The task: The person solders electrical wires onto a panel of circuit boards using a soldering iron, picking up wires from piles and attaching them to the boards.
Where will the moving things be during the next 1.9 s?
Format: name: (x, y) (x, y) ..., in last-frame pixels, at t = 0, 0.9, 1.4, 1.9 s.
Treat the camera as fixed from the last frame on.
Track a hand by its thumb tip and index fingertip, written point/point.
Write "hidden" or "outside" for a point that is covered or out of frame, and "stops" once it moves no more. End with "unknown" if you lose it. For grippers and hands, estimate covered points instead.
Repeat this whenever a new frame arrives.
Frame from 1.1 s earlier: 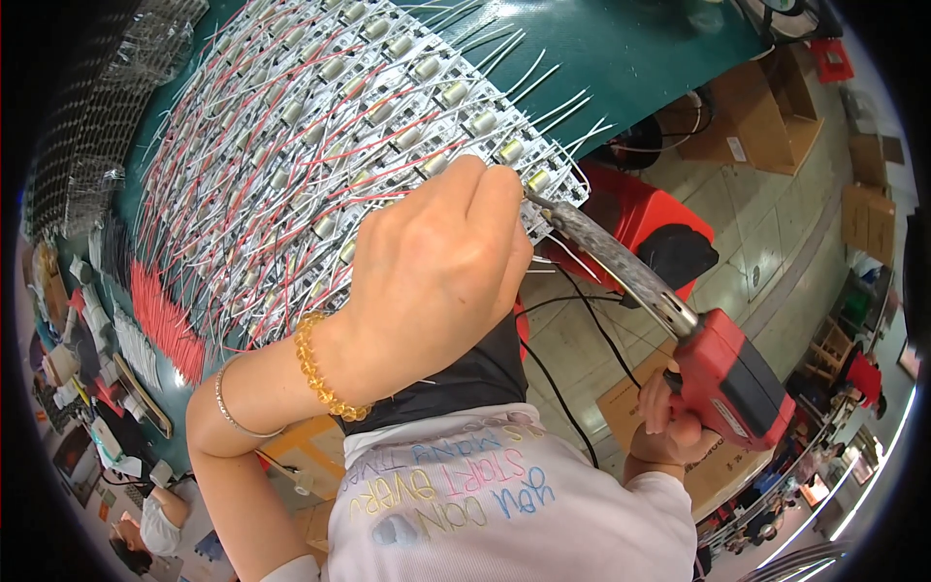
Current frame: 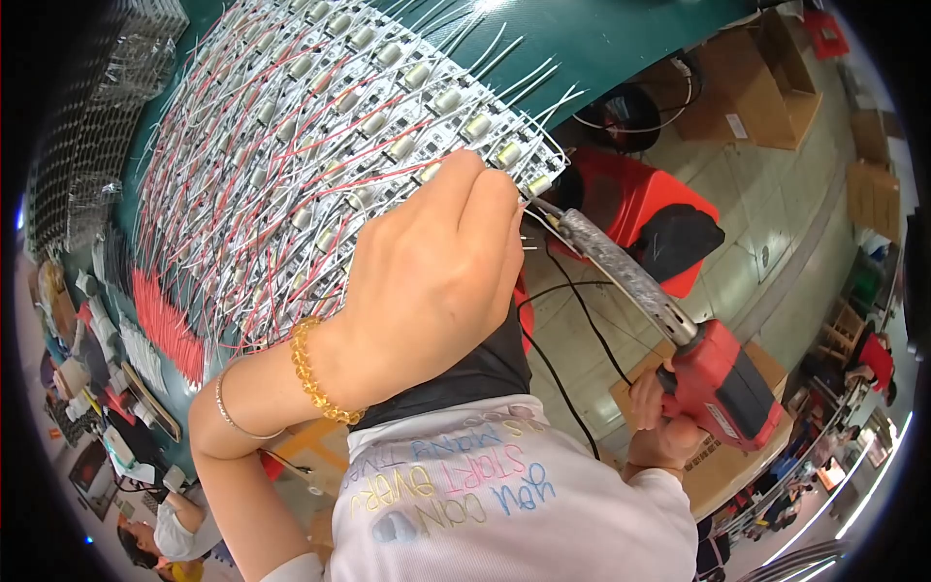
red and black soldering gun: (708, 367) (693, 365) (742, 363) (777, 349)
left hand: (500, 223)/(489, 224) (499, 221)/(492, 222) (516, 249)/(507, 247) (247, 296)/(226, 284)
right hand: (685, 450)/(666, 344) (635, 422)/(642, 409) (700, 432)/(683, 329) (703, 420)/(738, 289)

